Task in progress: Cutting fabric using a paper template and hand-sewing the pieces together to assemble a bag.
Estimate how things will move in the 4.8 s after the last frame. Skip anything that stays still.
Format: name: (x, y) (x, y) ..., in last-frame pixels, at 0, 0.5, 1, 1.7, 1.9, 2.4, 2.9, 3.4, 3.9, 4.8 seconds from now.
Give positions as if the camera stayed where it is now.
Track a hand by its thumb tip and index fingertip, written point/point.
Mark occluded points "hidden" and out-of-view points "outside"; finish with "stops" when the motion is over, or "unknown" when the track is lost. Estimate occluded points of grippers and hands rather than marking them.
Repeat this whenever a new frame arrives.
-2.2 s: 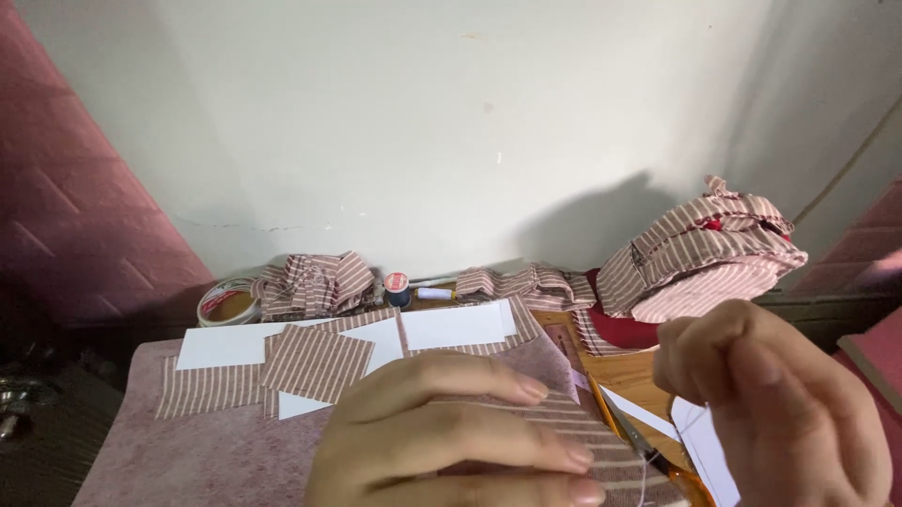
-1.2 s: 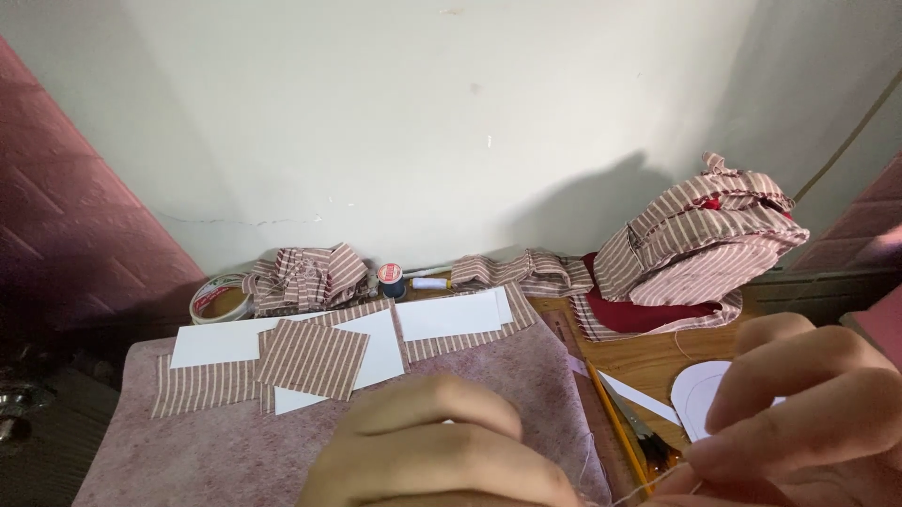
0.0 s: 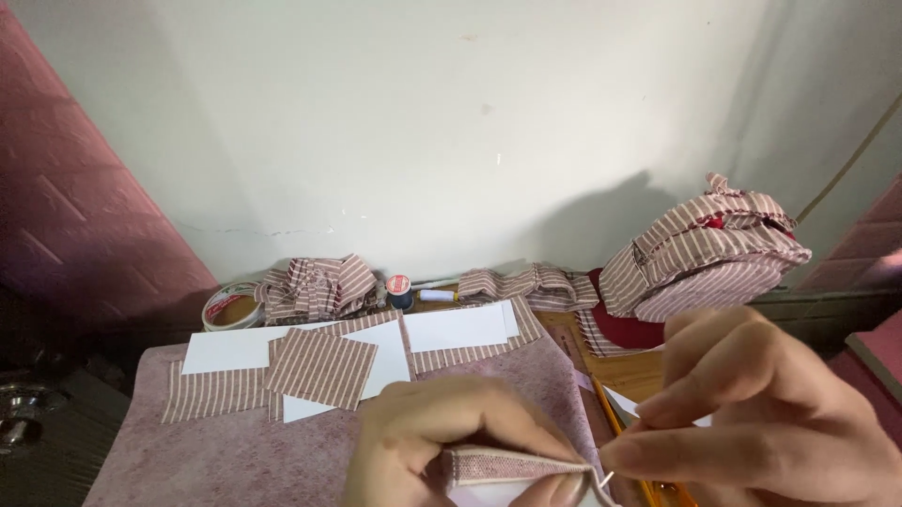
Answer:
striped fabric piece with white backing: (514, 479) (549, 446) (547, 415) (557, 394) (563, 376) (531, 391) (564, 405) (579, 406) (574, 403) (590, 364)
sewing needle with white thread: (607, 477) hidden hidden hidden hidden (604, 363) (582, 359) (581, 374) (581, 370) (579, 380)
left hand: (597, 466)/(574, 468) (556, 413)/(554, 402) (534, 383)/(520, 325) (540, 363)/(566, 349) (538, 380)/(547, 319) (513, 345)/(521, 330) (554, 361)/(563, 356) (558, 376)/(570, 355) (553, 377)/(566, 351) (542, 376)/(538, 356)
right hand: (667, 467)/(611, 439) (696, 406)/(688, 391) (603, 392)/(603, 376) (600, 388)/(604, 366) (616, 388)/(618, 365) (615, 385)/(622, 386) (594, 372)/(602, 365) (594, 386)/(610, 384) (592, 383)/(608, 383) (595, 408)/(590, 403)

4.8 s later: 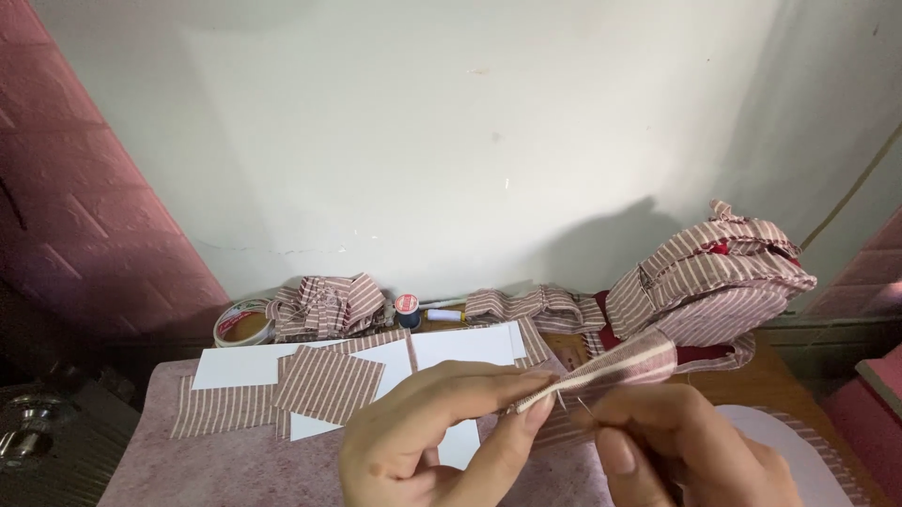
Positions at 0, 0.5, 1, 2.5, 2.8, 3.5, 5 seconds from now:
striped fabric piece with white backing: (592, 389) (606, 389) (617, 387) (461, 343) (399, 290) (559, 434) (571, 476)
sewing needle with white thread: (582, 404) (583, 412) hidden (431, 270) (371, 261) (586, 413) (756, 273)
left hand: (546, 400)/(542, 380) (553, 411)/(557, 393) (563, 453)/(565, 413) (419, 329)/(415, 304) (359, 311)/(361, 296) (553, 422)/(554, 421) (527, 457)/(530, 443)
right hand: (598, 432)/(594, 427) (599, 435)/(593, 424) (591, 459)/(589, 425) (600, 481)/(580, 445) unknown

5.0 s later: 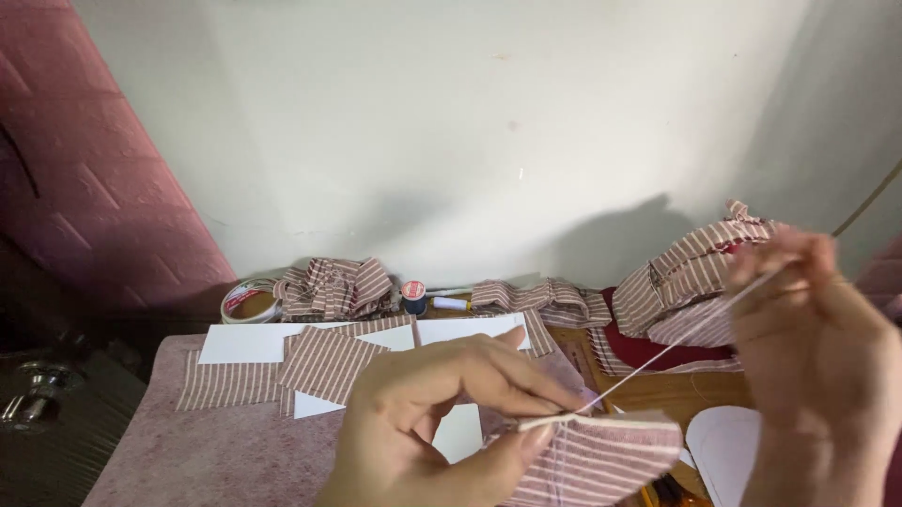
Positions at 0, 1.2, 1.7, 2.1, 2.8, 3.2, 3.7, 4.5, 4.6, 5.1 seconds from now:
striped fabric piece with white backing: (589, 456) (579, 465) (582, 462) (579, 458) (582, 461) (576, 454) (573, 454) (564, 445) (571, 448) (584, 477)
left hand: (546, 437)/(549, 423) (566, 417)/(571, 400) (551, 412)/(558, 396) (544, 412)/(545, 393) (559, 411)/(563, 404) (549, 403)/(548, 391) (541, 407)/(542, 386) (535, 396)/(536, 382) (542, 397)/(548, 382) (598, 473)/(598, 448)
right hand: (814, 253)/(815, 245) (592, 432)/(578, 400) (691, 280)/(698, 268) (719, 315)/(724, 277) (581, 437)/(553, 439) (612, 369)/(597, 374) (638, 345)/(623, 350) (705, 262)/(712, 252) (683, 276)/(696, 246) (593, 458)/(569, 431)

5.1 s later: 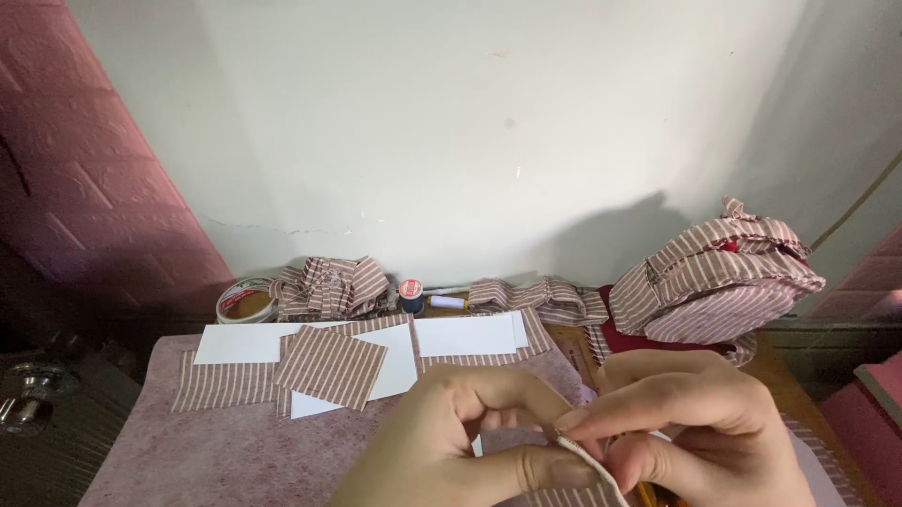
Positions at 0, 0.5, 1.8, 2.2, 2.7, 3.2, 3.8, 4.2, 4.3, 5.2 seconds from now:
striped fabric piece with white backing: (581, 476) (579, 454) (566, 416) (556, 423) (559, 425) (531, 403) (540, 392) (541, 398) (542, 397) (553, 390)
sewing needle with white thread: hidden hidden hidden hidden hidden hidden (592, 367) (579, 369) (581, 383) (585, 365)
left hand: (595, 472)/(595, 446) (587, 420)/(558, 392) (566, 378)/(577, 345) (554, 358)/(552, 352) (569, 371)/(561, 375) (534, 345)/(537, 338) (545, 353)/(547, 344) (549, 359)/(548, 351) (549, 362)/(548, 351) (554, 391)/(557, 363)
right hand: (590, 457)/(566, 430) (593, 424)/(586, 398) (608, 353)/(622, 350) (591, 363)/(605, 352) (594, 368)/(605, 352) (688, 336)/(632, 276) (595, 392)/(596, 383) (606, 402)/(589, 375) (603, 409)/(590, 386) (593, 406)/(587, 396)

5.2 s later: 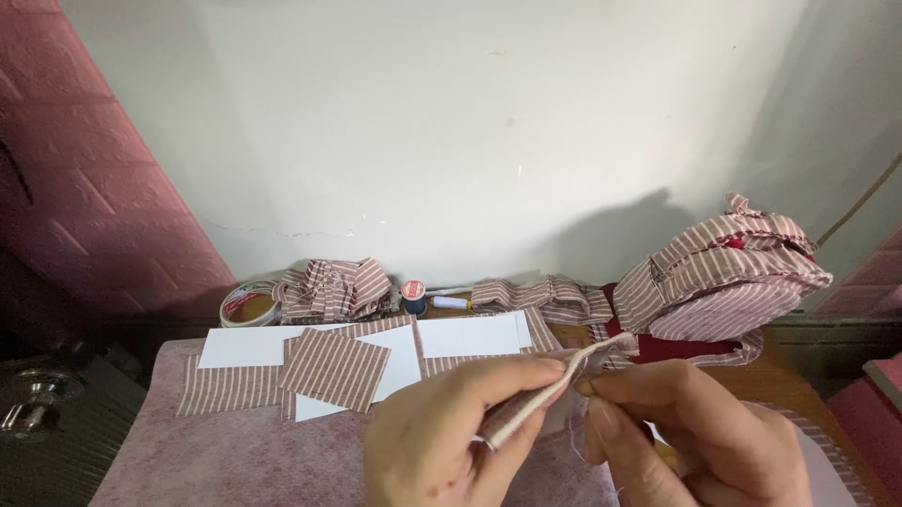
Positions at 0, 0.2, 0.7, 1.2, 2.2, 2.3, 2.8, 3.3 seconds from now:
striped fabric piece with white backing: (550, 399) (559, 398) (566, 382) (463, 329) (577, 431) (561, 435) (512, 399) (533, 419)
sewing needle with white thread: (584, 372) (565, 356) (521, 320) (472, 279) (767, 305) (780, 319) hidden hidden
left hand: (551, 399)/(553, 372) (569, 418)/(587, 377) (560, 383)/(566, 355) (464, 325)/(469, 307) (576, 422)/(588, 406) (567, 416)/(578, 397) (518, 355)/(521, 346) (540, 384)/(548, 365)
right hand: (592, 413)/(586, 403) (585, 398)/(587, 392) (590, 392)/(578, 399) (590, 414)/(578, 364) (794, 270)/(784, 286) (847, 257)/(831, 267) unknown

